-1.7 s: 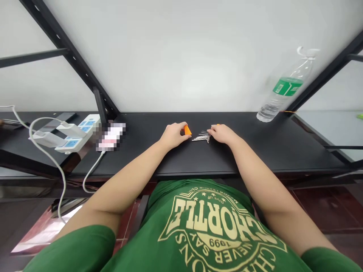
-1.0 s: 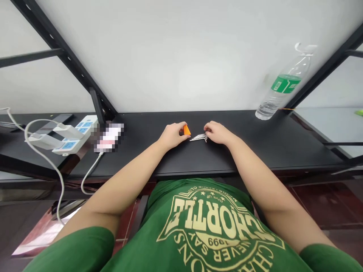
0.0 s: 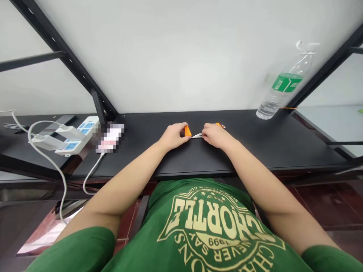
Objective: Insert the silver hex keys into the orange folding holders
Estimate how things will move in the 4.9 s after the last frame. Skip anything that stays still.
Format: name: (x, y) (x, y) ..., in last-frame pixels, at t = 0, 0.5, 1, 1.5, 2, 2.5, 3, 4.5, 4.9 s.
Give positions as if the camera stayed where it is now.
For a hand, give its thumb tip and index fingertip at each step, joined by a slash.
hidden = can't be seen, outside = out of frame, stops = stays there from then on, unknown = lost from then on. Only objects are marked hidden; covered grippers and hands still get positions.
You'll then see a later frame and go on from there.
large silver hex key: (198, 137) (199, 136) (197, 134) (193, 135) (189, 138) (190, 137) (191, 137) (192, 137) hidden
silver hex key: hidden hidden hidden hidden (200, 138) (196, 133) (195, 132) hidden hidden
right hand: (204, 136)/(204, 140) (207, 139)/(206, 140) (205, 135)/(202, 138) (192, 133)/(197, 135) (208, 139)/(207, 140) (204, 137)/(202, 137) (204, 134)/(203, 135) (209, 137)/(208, 138) (205, 138)/(205, 137)

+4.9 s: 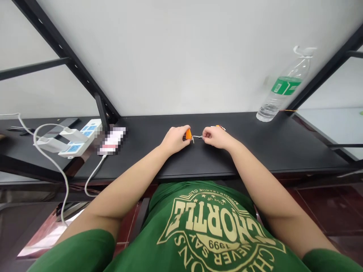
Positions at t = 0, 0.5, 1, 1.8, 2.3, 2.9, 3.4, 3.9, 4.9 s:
silver hex key: hidden hidden hidden (203, 136) (199, 135) (198, 138) (195, 135) (194, 137) hidden
right hand: (206, 141)/(206, 140) (203, 137)/(204, 138) (194, 128)/(201, 134) (209, 138)/(209, 140) (205, 141)/(204, 141) (204, 140)/(202, 141) (194, 132)/(198, 136) (191, 136)/(198, 137) unknown

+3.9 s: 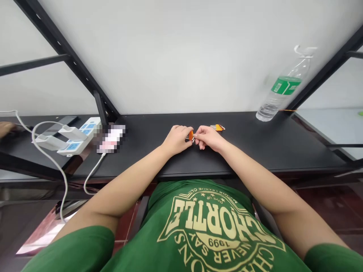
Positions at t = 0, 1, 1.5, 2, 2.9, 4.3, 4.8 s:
silver hex key: hidden hidden hidden hidden (202, 134) (196, 133) (193, 133)
left hand: (191, 140)/(194, 132) (188, 138)/(192, 130) (188, 138)/(193, 129) (187, 136)/(190, 124) (186, 136)/(190, 126) (187, 138)/(193, 131) (189, 139)/(193, 130)

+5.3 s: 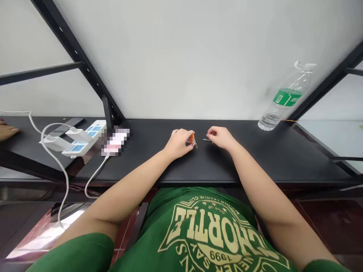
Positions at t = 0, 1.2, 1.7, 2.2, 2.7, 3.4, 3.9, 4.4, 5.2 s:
small silver hex key: (207, 139) (200, 139) (199, 140) (197, 138) (196, 140) hidden hidden hidden hidden
small silver hex key: hidden hidden hidden hidden hidden (204, 143) (198, 139) stops
right hand: (207, 137)/(208, 138) (207, 147)/(206, 145) (206, 145)/(203, 144) (195, 138)/(200, 139) (194, 139)/(199, 138) (209, 149)/(209, 148) (205, 145)/(203, 144) (199, 141)/(202, 139) (193, 138)/(200, 140)

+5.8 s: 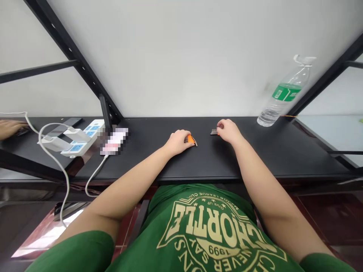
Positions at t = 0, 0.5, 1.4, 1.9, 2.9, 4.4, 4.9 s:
orange hex key holder: (191, 139) (188, 137) hidden hidden (183, 130) hidden hidden
orange hex key holder: (218, 132) (211, 135) (192, 139) (192, 138) (190, 137) (189, 136) (188, 133)
bunch of silver hex keys: (214, 132) (206, 136) (190, 141) (197, 138) (200, 137) (203, 141) (199, 143)
left hand: (193, 143)/(192, 136) (189, 137)/(189, 133) (193, 143)/(192, 141) (193, 142)/(191, 140) (191, 142)/(190, 139) (190, 141)/(188, 137) (190, 138)/(188, 135)
right hand: (219, 129)/(217, 127) (210, 138)/(208, 135) (197, 139)/(197, 141) (203, 137)/(202, 138) (208, 136)/(208, 135) (209, 139)/(208, 137) (203, 135)/(199, 136)

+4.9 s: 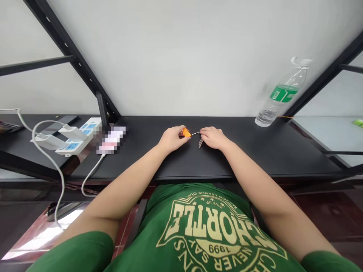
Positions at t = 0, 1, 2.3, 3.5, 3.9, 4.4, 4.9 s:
orange hex key holder: (186, 133) (192, 137) (194, 135) (195, 136) (195, 136) (196, 135) (194, 133)
left hand: (189, 138)/(186, 135) (192, 143)/(192, 136) (194, 137)/(193, 133) (196, 139)/(195, 134) (196, 138)/(195, 133) (196, 138)/(196, 131) (194, 137)/(194, 128)
right hand: (202, 135)/(197, 135) (198, 137)/(198, 136) (197, 130)/(194, 132) (200, 134)/(199, 136) (197, 133)/(200, 131) (197, 131)/(202, 130) (202, 129)/(208, 128)

